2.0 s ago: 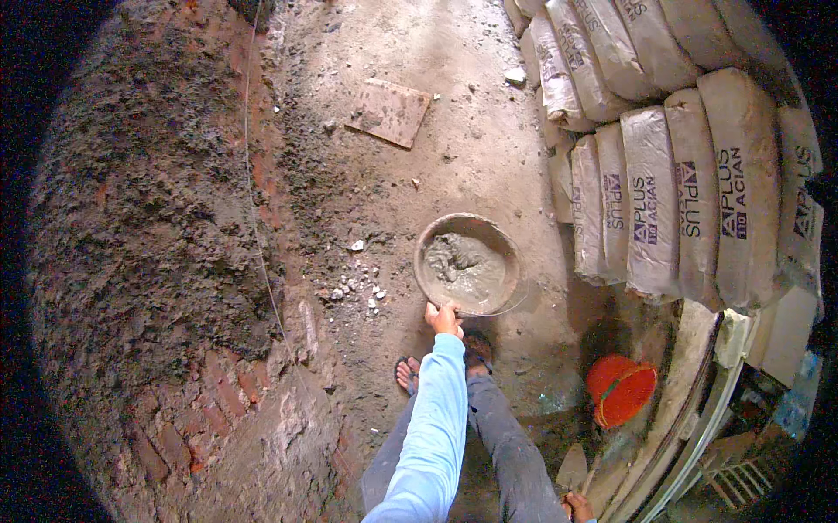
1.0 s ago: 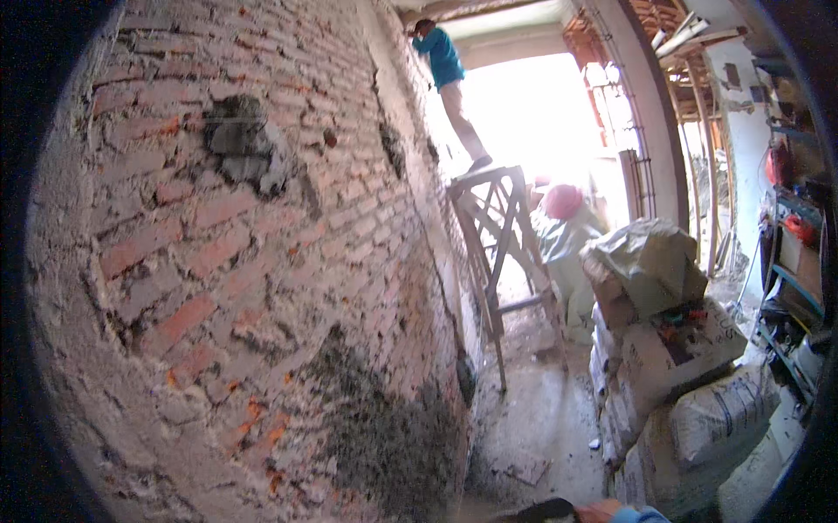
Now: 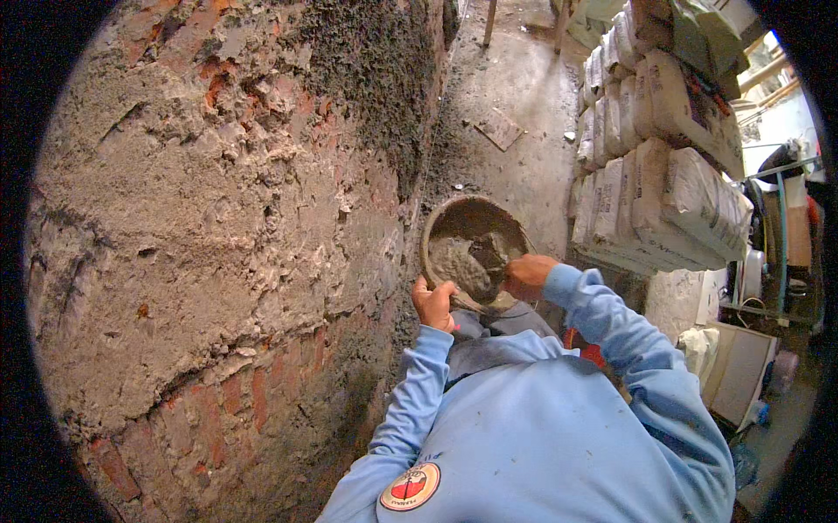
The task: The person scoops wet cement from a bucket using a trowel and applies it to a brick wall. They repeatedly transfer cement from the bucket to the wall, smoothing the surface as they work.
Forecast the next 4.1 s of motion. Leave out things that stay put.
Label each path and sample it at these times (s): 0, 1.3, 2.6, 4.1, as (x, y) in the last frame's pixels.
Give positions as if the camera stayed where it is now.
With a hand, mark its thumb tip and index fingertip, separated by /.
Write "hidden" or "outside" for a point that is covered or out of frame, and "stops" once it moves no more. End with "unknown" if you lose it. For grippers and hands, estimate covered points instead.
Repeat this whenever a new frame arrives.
cement-coated mortar bucket: (477, 254) (468, 269) (435, 306) (418, 313)
wooden-handled trowel: (498, 259) (598, 73) (453, 315) hidden
left hand: (452, 283)/(445, 270) (447, 305)/(435, 297) (422, 343)/(411, 338) (409, 353)/(395, 354)
right hand: (515, 280)/(518, 277) (636, 118)/(603, 113) (469, 317)/(480, 318) unknown

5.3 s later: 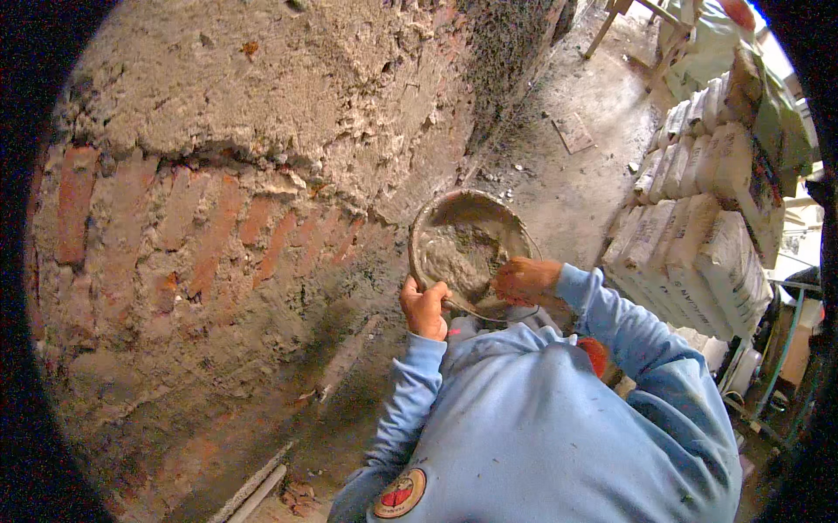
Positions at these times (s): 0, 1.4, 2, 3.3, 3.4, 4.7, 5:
cement-coated mortar bucket: (471, 255) (470, 258) (456, 264) (467, 253) (465, 251) (458, 262) (465, 267)
wooden-handled trowel: (492, 272) hidden (498, 232) (593, 137) (656, 74) (480, 266) (495, 283)
left hand: (444, 285)/(436, 272) (442, 290)/(431, 286) (429, 298)/(418, 289) (431, 280)/(422, 273) (431, 280)/(421, 273) (433, 296)/(421, 285) (443, 301)/(431, 286)

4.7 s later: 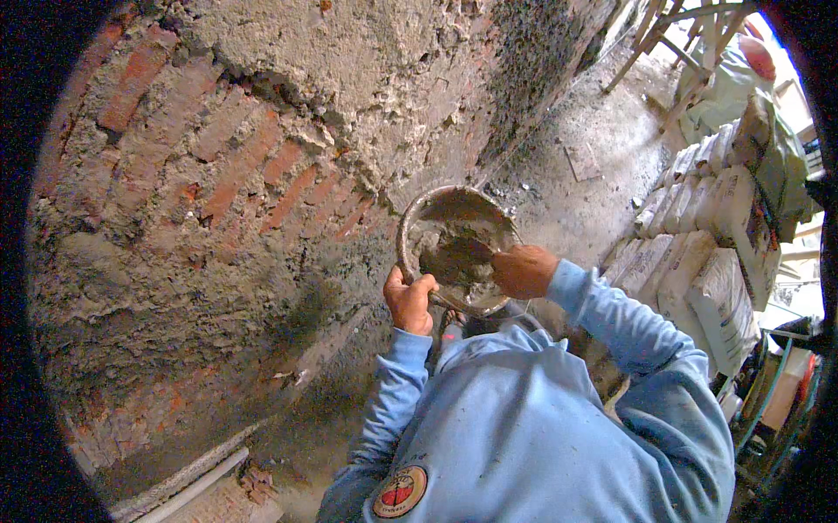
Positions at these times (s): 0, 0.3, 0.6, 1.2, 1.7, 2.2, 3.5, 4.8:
cement-coated mortar bucket: (460, 250) (466, 256) (462, 259) (455, 253) (444, 262) (446, 256) (469, 244) (497, 206)
wooden-handled trowel: (479, 259) (492, 277) (484, 271) (612, 123) outside (505, 237) (519, 224) (553, 158)
left hand: (431, 279)/(422, 266) (440, 285)/(431, 269) (430, 287)/(421, 279) (422, 276)/(412, 275) (411, 293)/(402, 287) (416, 288)/(405, 278) (433, 260)/(421, 252) (465, 238)/(453, 227)
right hand: (507, 273)/(514, 269) (509, 292)/(519, 298) (501, 288)/(503, 292) (644, 156)/(611, 152) outside (520, 260)/(530, 256) (543, 233)/(528, 251) (570, 177)/(574, 178)

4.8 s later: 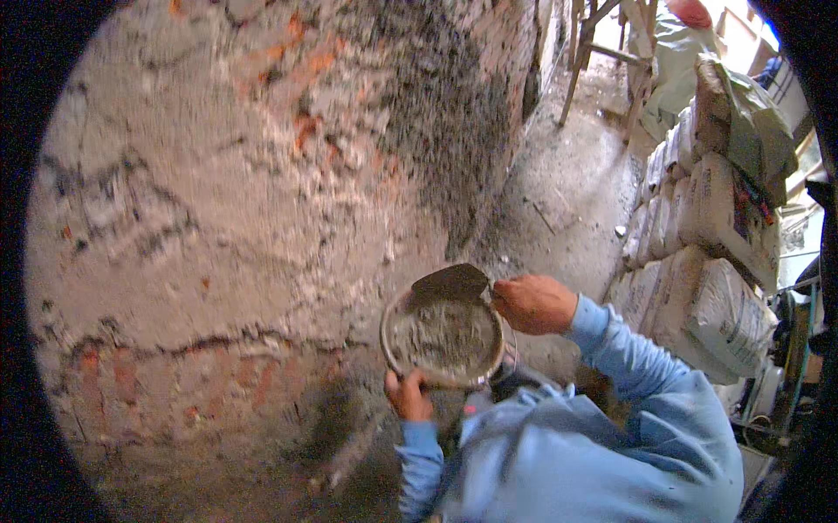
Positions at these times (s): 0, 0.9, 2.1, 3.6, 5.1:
cement-coated mortar bucket: (443, 335) (432, 356) (422, 376) (442, 379) (467, 312)
wooden-handled trowel: (477, 285) (446, 367) hidden (461, 396) (497, 169)
left hand: (418, 373)/(407, 364) (410, 384)/(401, 376) (403, 408)/(393, 406) (419, 407)/(411, 402) (443, 352)/(426, 341)
right hand: (497, 300)/(504, 296) (467, 370)/(479, 383) unknown

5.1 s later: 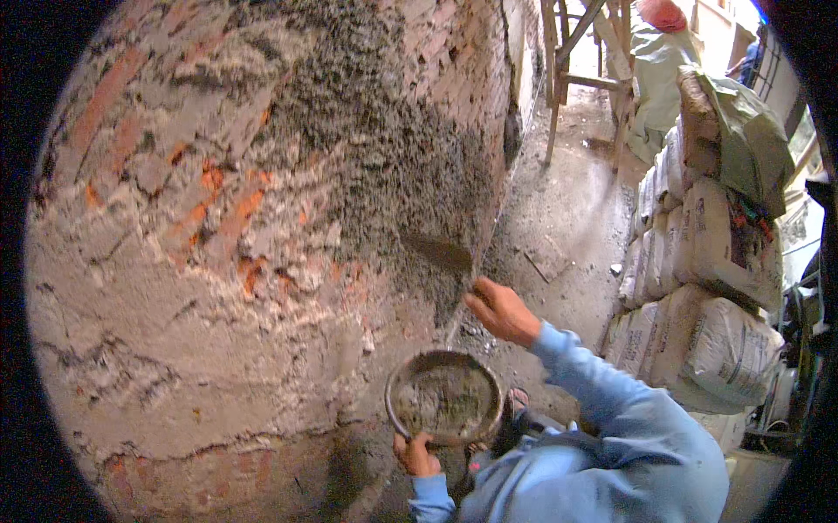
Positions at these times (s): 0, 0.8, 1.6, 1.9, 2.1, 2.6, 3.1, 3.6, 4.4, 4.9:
cement-coated mortar bucket: (444, 397) (470, 379) (461, 363) (455, 379) (453, 381) (449, 397) (450, 426) (444, 415) (431, 413) (425, 423)
wooden-handled trowel: (458, 265) (482, 396) (583, 187) (511, 132) (421, 115) (463, 378) (471, 432) (461, 427) (562, 297) (475, 304)
left hand: (422, 435)/(406, 425) (448, 409)/(440, 400) (436, 401)/(425, 393) (437, 417)/(420, 408) (433, 421)/(415, 409) (430, 429)/(419, 427) (432, 450)/(422, 445) (421, 447)/(412, 437) (409, 444)/(394, 431) (405, 454)/(394, 444)
right hand: (469, 300)/(478, 295) (502, 405)/(507, 408) (590, 222)/(575, 219) (488, 134)/(493, 135) (403, 158)/(414, 157) (486, 403)/(488, 393) (492, 447)/(495, 442) (480, 436)/(494, 445) (551, 317)/(548, 310) (461, 320)/(466, 322)

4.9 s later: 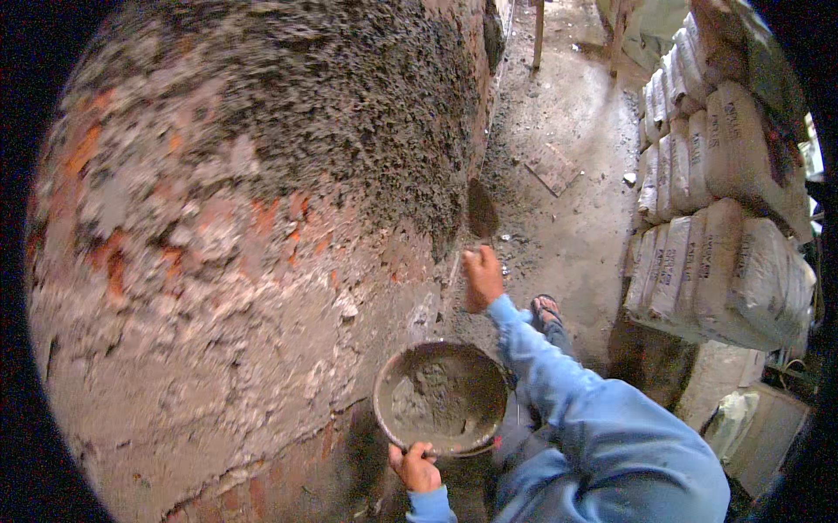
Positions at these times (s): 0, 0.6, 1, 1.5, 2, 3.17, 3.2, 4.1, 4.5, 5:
cement-coated mortar bucket: (441, 399) (479, 402) (502, 400) (487, 386) (471, 344) (491, 339) (489, 339) (484, 363) (482, 373) (491, 361)
wooden-handled trowel: (482, 230) (495, 392) (525, 415) (515, 399) (634, 110) (523, 272) (508, 281) (533, 328) (524, 335) (548, 307)
left hand: (423, 444)/(407, 432) (457, 443)/(442, 434) (478, 440)/(462, 430) (464, 436)/(450, 430) (451, 403)/(426, 390) (470, 404)/(453, 392) (471, 403)/(455, 392) (467, 407)/(450, 403) (470, 417)/(452, 414) (472, 406)/(455, 400)
right hand: (468, 252)/(474, 255) (536, 415)/(534, 398) (553, 431)/(561, 423) (541, 401)/(546, 410) (675, 147)/(642, 144) (553, 304)/(550, 288) (540, 313)/(535, 293) (569, 350)/(569, 338) (568, 361)/(570, 350) (589, 339)/(581, 327)

